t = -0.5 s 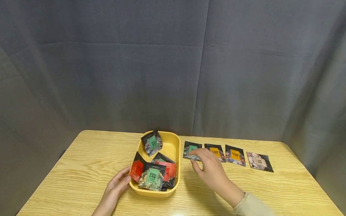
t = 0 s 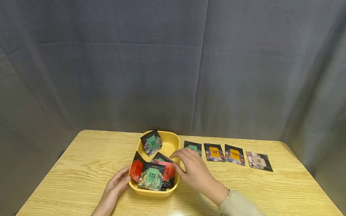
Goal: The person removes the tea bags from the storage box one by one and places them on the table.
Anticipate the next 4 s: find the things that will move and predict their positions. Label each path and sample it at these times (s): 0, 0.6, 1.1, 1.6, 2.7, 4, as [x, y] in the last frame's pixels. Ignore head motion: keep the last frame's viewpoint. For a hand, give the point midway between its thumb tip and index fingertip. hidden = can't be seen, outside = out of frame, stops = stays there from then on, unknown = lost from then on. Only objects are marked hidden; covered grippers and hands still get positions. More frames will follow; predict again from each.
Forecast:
black tea bag with light green label and floral print: [151, 176] [151, 176] [151, 177] [151, 178] [149, 178] [179, 166]
right hand: [173, 158] [160, 163] [153, 169] [152, 172] [150, 169] [181, 155]

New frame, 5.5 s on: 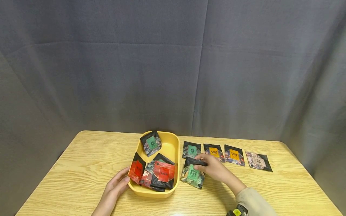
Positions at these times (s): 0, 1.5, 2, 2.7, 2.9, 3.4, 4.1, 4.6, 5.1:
black tea bag with bright red label: [163, 175] [163, 175] [163, 175] [163, 175] [161, 173] [160, 174] [154, 171] [156, 170] [169, 170]
right hand: [193, 160] [187, 155] [174, 159] [159, 169] [158, 171] [157, 175] [150, 168] [151, 168] [163, 169]

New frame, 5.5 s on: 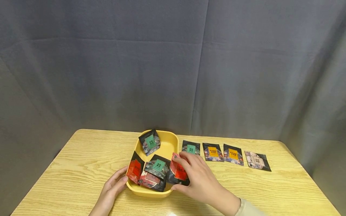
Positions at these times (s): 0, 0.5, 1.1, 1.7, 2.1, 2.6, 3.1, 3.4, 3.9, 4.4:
black tea bag with bright red label: [180, 170] [194, 171] [207, 169] [211, 173] stops
right hand: [173, 169] [188, 170] [200, 168] [203, 172] [203, 172] [202, 172] [196, 166] [187, 162] [171, 161] [159, 164]

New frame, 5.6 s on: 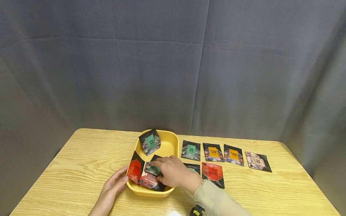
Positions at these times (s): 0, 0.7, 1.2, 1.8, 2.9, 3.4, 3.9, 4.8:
black tea bag with teal green label: [155, 167] [155, 165] [154, 166] [154, 168] [195, 168] [209, 164] [224, 168] [235, 170]
right hand: [156, 168] [158, 165] [157, 162] [158, 162] [197, 165] [210, 163] [224, 165] [233, 168]

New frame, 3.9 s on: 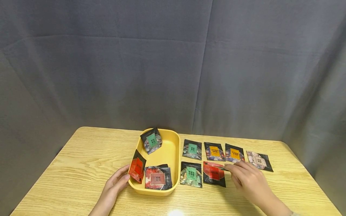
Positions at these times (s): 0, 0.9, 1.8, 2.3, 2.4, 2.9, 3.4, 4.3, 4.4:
black tea bag with teal green label: [226, 167] [237, 169] [236, 176] stops
right hand: [226, 165] [235, 167] [234, 179] [231, 181] [229, 182] [217, 184] [205, 175] [172, 166] [169, 166]

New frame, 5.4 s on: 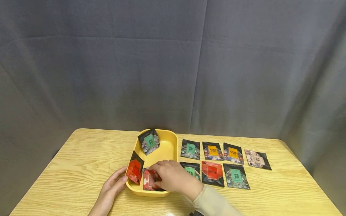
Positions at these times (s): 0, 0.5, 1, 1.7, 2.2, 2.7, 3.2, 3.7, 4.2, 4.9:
black and red tea bag with pink label: [153, 179] [152, 180] [152, 180] [151, 176] [157, 163] [170, 167] [189, 164] [207, 165] [221, 166] [249, 167]
right hand: [154, 174] [153, 174] [153, 171] [153, 168] [160, 159] [174, 162] [193, 159] [209, 160] [222, 161] [250, 161]

